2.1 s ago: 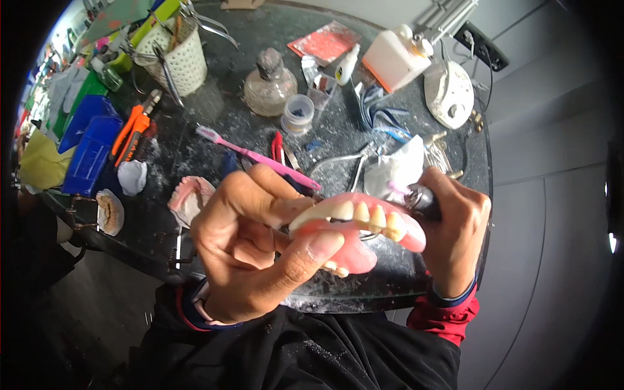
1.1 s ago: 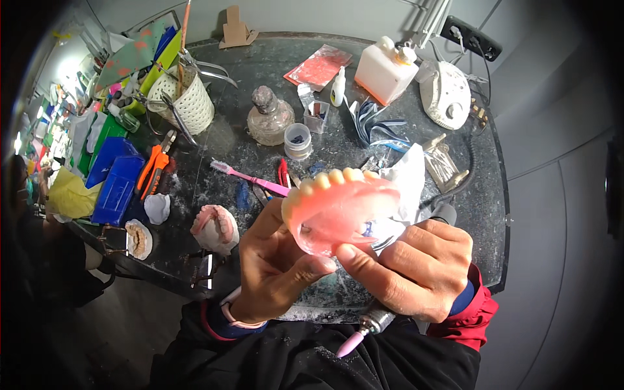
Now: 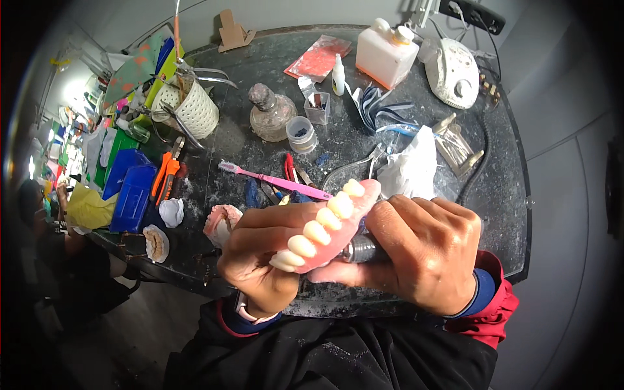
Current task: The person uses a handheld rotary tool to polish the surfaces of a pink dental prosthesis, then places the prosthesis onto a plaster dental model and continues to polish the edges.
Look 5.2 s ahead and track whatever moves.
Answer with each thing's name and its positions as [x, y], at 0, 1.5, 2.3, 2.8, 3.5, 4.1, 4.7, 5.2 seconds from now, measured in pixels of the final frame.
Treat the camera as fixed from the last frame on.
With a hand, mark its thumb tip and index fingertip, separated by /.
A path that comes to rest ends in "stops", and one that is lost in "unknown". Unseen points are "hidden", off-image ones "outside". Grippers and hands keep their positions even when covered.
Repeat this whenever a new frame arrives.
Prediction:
pink denture with white teeth: [327, 227] [309, 216] [299, 213] [302, 212] [297, 206] [297, 207] [311, 211] [312, 211]
handheld rotary tool with pink bur: [369, 249] [354, 242] [347, 244] [350, 242] [349, 241] [344, 238] [351, 238] [350, 236]
left hand: [305, 258]/[304, 239] [308, 262]/[278, 199] [314, 252]/[259, 190] [310, 238]/[261, 198] [308, 232]/[261, 183] [306, 222]/[270, 180] [323, 259]/[262, 192] [327, 259]/[264, 198]
right hand: [326, 274]/[388, 232] [347, 246]/[395, 238] [349, 246]/[392, 240] [363, 240]/[395, 246] [336, 248]/[392, 236] [334, 249]/[390, 238] [340, 251]/[396, 235] [343, 248]/[395, 236]

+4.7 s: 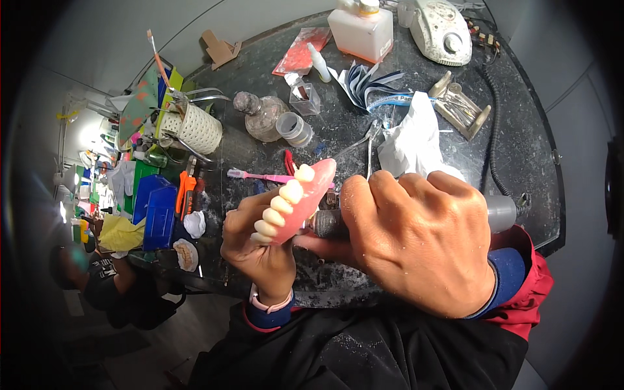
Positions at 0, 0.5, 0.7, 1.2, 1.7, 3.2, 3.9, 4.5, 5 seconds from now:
pink denture with white teeth: [296, 202] [296, 201] [282, 193] [273, 185] [285, 187] [291, 197] [290, 194] [289, 181] [307, 185]
handheld rotary tool with pink bur: [336, 223] [336, 222] [336, 222] [390, 208] [389, 217] [389, 201] [387, 211] [387, 215] [381, 197]
left hand: [304, 248]/[254, 191] [307, 248]/[255, 197] [300, 237]/[258, 192] [275, 229]/[264, 161] [274, 246]/[266, 160] [247, 219]/[285, 172] [240, 213]/[277, 161] [295, 221]/[279, 192] [326, 227]/[310, 228]
right hand: [330, 238]/[383, 214] [334, 235]/[383, 216] [330, 237]/[387, 217] [335, 228]/[383, 194] [335, 226]/[359, 183] [317, 228]/[317, 151] [316, 238]/[301, 150] [315, 247]/[315, 186] [320, 233]/[326, 208]

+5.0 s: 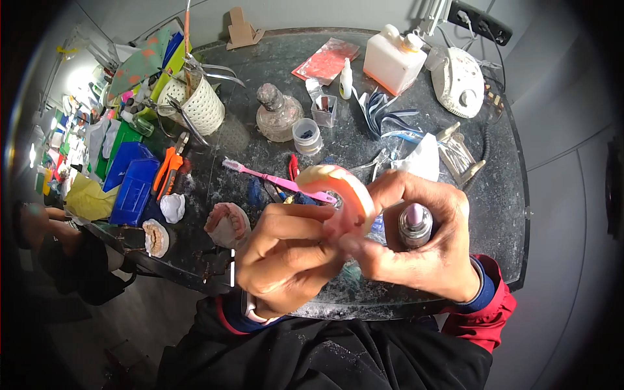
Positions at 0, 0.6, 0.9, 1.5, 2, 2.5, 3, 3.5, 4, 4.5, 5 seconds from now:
pink denture with white teeth: [341, 200] [316, 206] [320, 206] [322, 216] [319, 225] [314, 224] [356, 177] [344, 191] [322, 270] [324, 255] [341, 231]
handheld rotary tool with pink bur: [415, 225] [405, 221] [403, 214] [403, 212] [402, 214] [417, 218] [448, 181] [426, 188] [400, 265] [402, 246] [430, 207]
yellow and white plaster dental model: hidden hidden hidden [280, 212] [280, 212] [280, 212] [280, 212] [290, 224] [270, 229] [270, 230] [276, 221]
small piece of blue articulating paper: hidden hidden hidden hidden hidden hidden [306, 202] [305, 202] [310, 216] [318, 217] [330, 183]
left hand: [343, 241]/[336, 241] [296, 231]/[293, 192] [300, 238]/[295, 214] [293, 268]/[294, 207] [291, 281]/[299, 205] [265, 254]/[289, 203] [302, 248]/[279, 194] [316, 235]/[291, 200] [349, 247]/[331, 217] [344, 235]/[311, 193] [351, 242]/[308, 190]
right hand: [352, 248]/[363, 226] [354, 239]/[349, 202] [352, 235]/[351, 210] [357, 234]/[353, 211] [356, 239]/[355, 214] [343, 248]/[342, 201] [382, 192]/[380, 160] [368, 200]/[366, 168] [367, 271]/[328, 235] [377, 254]/[332, 228] [363, 226]/[351, 193]

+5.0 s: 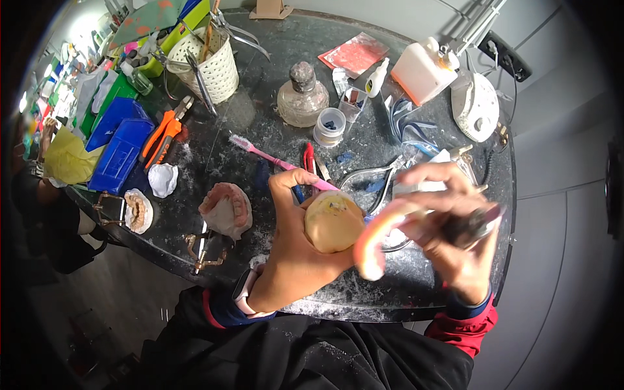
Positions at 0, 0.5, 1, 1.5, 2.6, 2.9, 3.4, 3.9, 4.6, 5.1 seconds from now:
pink denture with white teeth: [380, 237] [344, 236] [348, 241] [347, 241] [362, 223] [357, 220] [360, 293] [358, 291] [348, 224] [350, 225]
handheld rotary tool with pink bur: [470, 226] [422, 254] [418, 233] [421, 225] [438, 214] [431, 212] [439, 267] [442, 276] [432, 217] [438, 219]
yellow and white plaster dental model: [333, 222] [359, 188] [361, 200] [360, 208] [398, 198] [397, 194] [386, 244] [403, 243] [371, 199] [375, 194]
left hand: [370, 246]/[340, 186] [319, 256]/[332, 183] [325, 248]/[315, 166] [324, 248]/[323, 167] [348, 255]/[358, 181] [338, 246]/[351, 178] [356, 318]/[345, 231] [334, 300]/[333, 212] [326, 232]/[342, 187] [309, 232]/[346, 196]
right hand: [400, 234]/[399, 200] [373, 249]/[369, 208] [366, 282]/[364, 203] [367, 272]/[356, 204] [391, 244]/[372, 183] [383, 243]/[369, 183] [389, 301]/[364, 225] [385, 307]/[367, 228] [374, 267]/[362, 188] [377, 275]/[369, 186]

